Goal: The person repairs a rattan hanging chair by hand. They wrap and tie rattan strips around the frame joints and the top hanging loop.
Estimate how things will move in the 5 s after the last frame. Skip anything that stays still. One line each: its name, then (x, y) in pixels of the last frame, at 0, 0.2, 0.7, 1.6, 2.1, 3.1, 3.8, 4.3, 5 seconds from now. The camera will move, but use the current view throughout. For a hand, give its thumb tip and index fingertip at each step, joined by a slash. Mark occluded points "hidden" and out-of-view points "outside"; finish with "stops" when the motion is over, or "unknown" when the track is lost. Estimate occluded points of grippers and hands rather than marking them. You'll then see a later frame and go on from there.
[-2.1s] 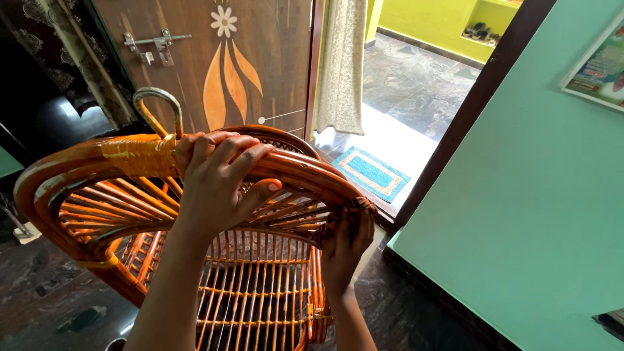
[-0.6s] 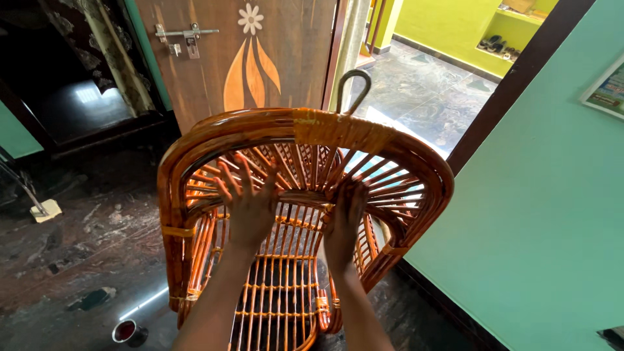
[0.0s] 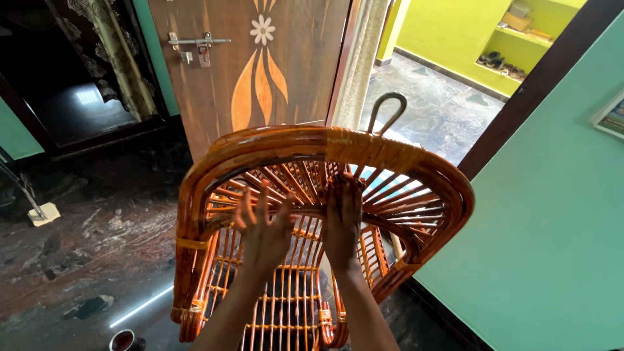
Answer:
rattan hanging chair: (304, 229) (307, 226) (297, 229) (289, 226) (286, 230) (295, 229) (294, 227) (290, 225) (309, 227)
small reddish-brown stained rag: (344, 183) (348, 196) (305, 169) (282, 193) (273, 205) (306, 213) (283, 212) (280, 212) (269, 235)
left hand: (295, 213)/(292, 191) (262, 186)/(231, 157) (280, 208)/(267, 173) (270, 211)/(265, 184) (259, 212)/(265, 183) (256, 198)/(244, 167) (257, 198)/(247, 164) (255, 195)/(246, 164) (288, 193)/(294, 171)
right hand: (333, 202)/(332, 184) (333, 214)/(334, 198) (295, 201)/(288, 177) (289, 223)/(281, 198) (274, 225)/(274, 206) (309, 223)/(314, 205) (279, 229)/(279, 213) (276, 229)/(280, 209) (259, 243)/(263, 231)

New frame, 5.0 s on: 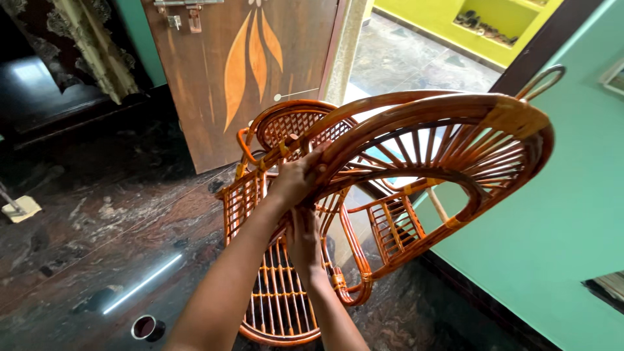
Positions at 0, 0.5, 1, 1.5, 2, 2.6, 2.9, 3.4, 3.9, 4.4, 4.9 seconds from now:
rattan hanging chair: (351, 200) (355, 194) (355, 199) (346, 194) (334, 198) (333, 213) (341, 207) (350, 202) (356, 195) (376, 200) (376, 204)
small reddish-brown stained rag: (300, 211) (319, 217) (296, 227) (317, 165) (321, 138) (377, 111) (375, 112) (366, 151) (373, 169) (394, 159) (381, 176)
left hand: (326, 166)/(328, 142) (292, 198)/(291, 180) (294, 200)/(296, 200) (292, 195)/(288, 175) (256, 206)/(255, 183) (349, 166)/(349, 116) (360, 158)/(373, 122) (356, 188)/(371, 162) (380, 203)/(383, 172) (382, 185)/(396, 162) (377, 193)/(380, 181)
right hand: (291, 220)/(294, 207) (314, 220)/(329, 206) (300, 231)/(302, 219) (311, 180)/(302, 159) (297, 164)/(283, 147) (347, 140)/(349, 109) (356, 154)/(366, 119) (366, 180)/(364, 160) (368, 198)/(369, 181) (408, 183)/(407, 158) (395, 192)/(391, 179)

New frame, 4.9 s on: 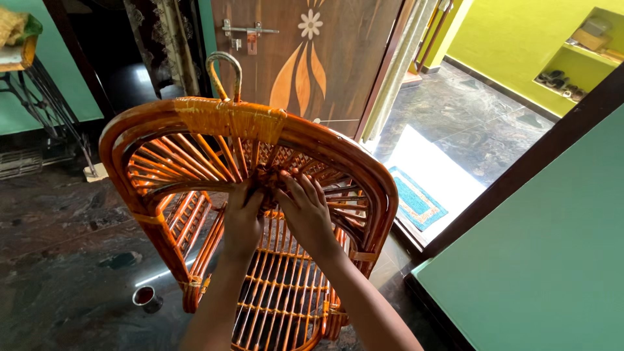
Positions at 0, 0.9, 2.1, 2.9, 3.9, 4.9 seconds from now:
rattan hanging chair: (255, 207) (244, 198) (251, 208) (251, 202) (253, 207) (254, 208)
small reddish-brown stained rag: (269, 182) (286, 170) (345, 196) (349, 213) (350, 211) (371, 227)
left hand: (265, 199)/(265, 186) (276, 202)/(281, 182) (326, 211)/(341, 187) (332, 226)/(343, 208) (334, 224)/(346, 202) (356, 225)/(372, 204)
right hand: (283, 203)/(276, 188) (285, 201)/(284, 177) (335, 215)/(350, 192) (343, 226)/(352, 210) (347, 230)/(359, 204) (366, 229)/(381, 214)

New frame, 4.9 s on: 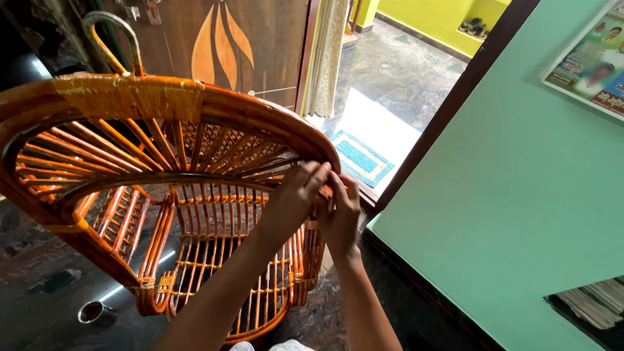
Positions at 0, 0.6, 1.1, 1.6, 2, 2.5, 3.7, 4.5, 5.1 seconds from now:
rattan hanging chair: (195, 195) (199, 196) (198, 192) (197, 189) (200, 192) (201, 190) (180, 199) (153, 197) (152, 200)
small reddish-brown stained rag: (325, 191) (318, 190) (318, 186) (332, 178) (327, 209) (315, 233) (245, 196) (73, 204) (29, 217)
left hand: (309, 191)/(322, 168) (309, 192)/(312, 169) (308, 190)/(316, 166) (314, 185)/(325, 161) (315, 215)/(325, 197) (305, 234)/(315, 222) (225, 218)/(235, 194) (69, 222)/(67, 201) (43, 228)/(30, 205)
right hand: (320, 193)/(333, 176) (323, 195)/(329, 174) (322, 191)/(325, 173) (336, 189)/(340, 161) (326, 213)/(334, 196) (316, 238)/(322, 222) (250, 210)/(254, 182) (91, 222)/(77, 191) (43, 222)/(19, 199)

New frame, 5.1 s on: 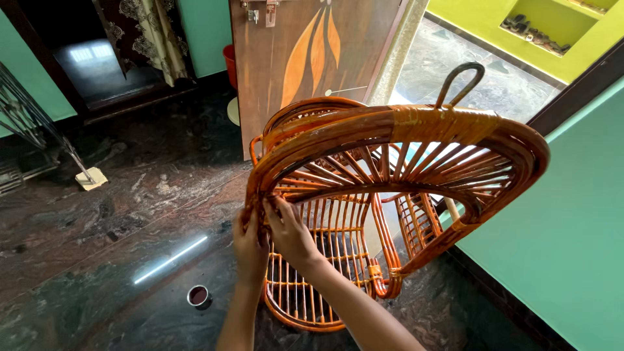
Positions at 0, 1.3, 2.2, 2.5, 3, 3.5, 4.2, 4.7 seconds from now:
rattan hanging chair: (363, 205) (364, 204) (360, 201) (357, 206) (353, 204) (364, 201) (367, 198) (372, 195)
small reddish-brown stained rag: (262, 214) (260, 213) (285, 219) (293, 214) (310, 208) (363, 203) (409, 203) (427, 206)
left hand: (266, 224)/(257, 205) (259, 221)/(256, 204) (279, 227)/(277, 214) (284, 227)/(283, 212) (295, 208)/(296, 200) (351, 202)/(350, 192) (398, 203)/(397, 193) (418, 202)/(419, 194)
right hand: (273, 220)/(266, 200) (266, 225)/(260, 201) (295, 228)/(289, 208) (302, 226)/(302, 208) (322, 201)/(321, 192) (376, 197)/(376, 185) (420, 203)/(419, 189) (439, 207)/(437, 192)

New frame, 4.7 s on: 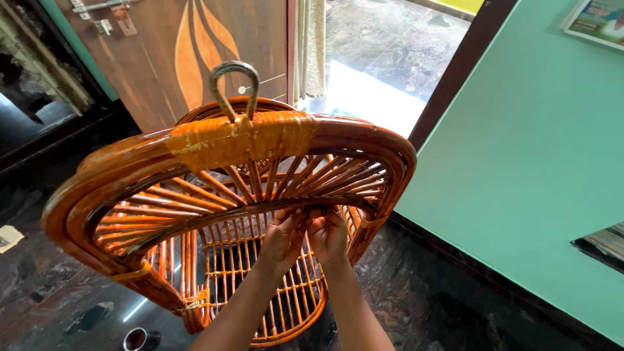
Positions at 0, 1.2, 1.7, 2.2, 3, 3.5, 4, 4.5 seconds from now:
rattan hanging chair: (246, 216) (246, 225) (261, 224) (267, 234) (248, 233) (244, 235) (245, 235) (251, 237)
small reddish-brown stained rag: (312, 213) (355, 239) (351, 203) (347, 198) (327, 220) (309, 219) (288, 202) (274, 209)
left hand: (298, 212)/(298, 203) (352, 245)/(349, 235) (342, 213)/(346, 194) (335, 216)/(337, 192) (314, 226)/(313, 202) (300, 232)/(301, 205) (287, 217)/(278, 193) (269, 220)/(263, 196)
right hand: (328, 209)/(325, 192) (363, 243)/(359, 236) (351, 218)/(358, 197) (348, 212)/(364, 184) (329, 233)/(330, 199) (314, 233)/(317, 204) (295, 217)/(293, 190) (281, 224)/(277, 194)

